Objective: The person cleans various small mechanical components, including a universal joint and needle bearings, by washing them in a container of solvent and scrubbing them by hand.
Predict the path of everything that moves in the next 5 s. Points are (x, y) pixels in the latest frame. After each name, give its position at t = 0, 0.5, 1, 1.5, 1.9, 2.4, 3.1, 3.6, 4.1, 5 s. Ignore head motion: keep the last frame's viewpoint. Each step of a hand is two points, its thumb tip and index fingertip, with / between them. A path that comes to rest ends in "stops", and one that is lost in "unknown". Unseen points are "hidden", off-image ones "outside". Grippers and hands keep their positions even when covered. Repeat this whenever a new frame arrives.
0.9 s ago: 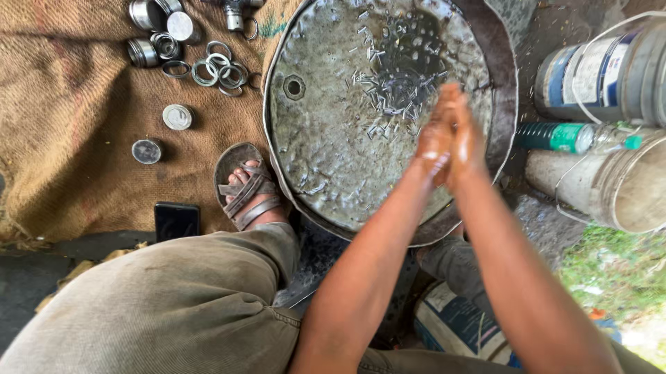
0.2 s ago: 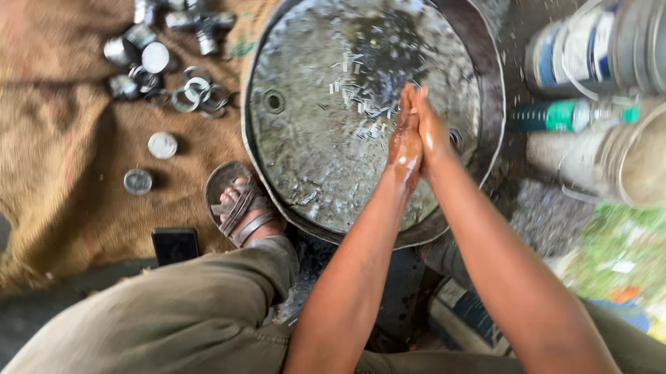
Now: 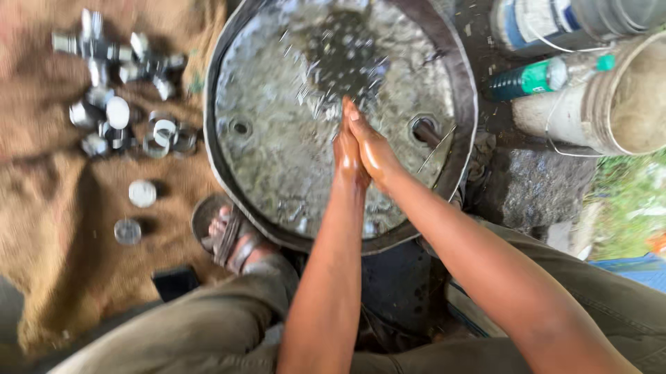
bunch of small steel needle rollers: (357, 140) (339, 136) (339, 136) (327, 109) (318, 103) (318, 103) (318, 103) (319, 134) (312, 127) (321, 162)
small dark scrap of rag: hidden hidden hidden (393, 129) (370, 135) (372, 193) stops
left hand: (362, 116)/(363, 101) (339, 116)/(345, 103) (337, 129)/(338, 118) (356, 113)/(358, 106) (353, 131)/(356, 135) (328, 164)/(307, 134) (318, 59)/(314, 27) (323, 124)/(314, 91) (315, 105)/(310, 75) (302, 161)/(301, 151)
right hand: (365, 102)/(357, 95) (352, 139)/(342, 115) (384, 153)/(373, 130) (397, 148)/(386, 132) (382, 143)/(374, 135) (337, 172)/(362, 145) (328, 70)/(347, 35) (317, 133)/(325, 91) (312, 125)/(317, 86) (339, 158)/(333, 150)

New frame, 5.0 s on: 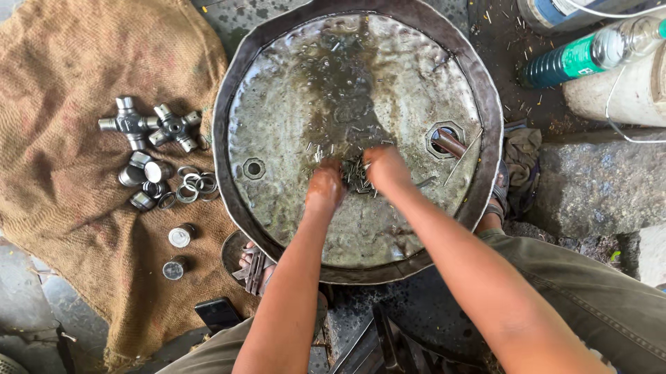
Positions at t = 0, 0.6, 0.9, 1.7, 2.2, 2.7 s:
bunch of small steel needle rollers: (356, 175) (363, 167) (382, 163) (369, 210) (390, 254) outside
left hand: (339, 174)/(338, 163) (357, 137)/(364, 146) (373, 145)/(377, 149) (378, 267)/(369, 231) (403, 296)/(396, 244) (383, 357)/(378, 290)
right hand: (374, 167)/(367, 160) (384, 145)/(382, 142) (380, 140)/(367, 147) (364, 175)/(357, 173) (380, 198)/(374, 200) (386, 166)/(379, 155)

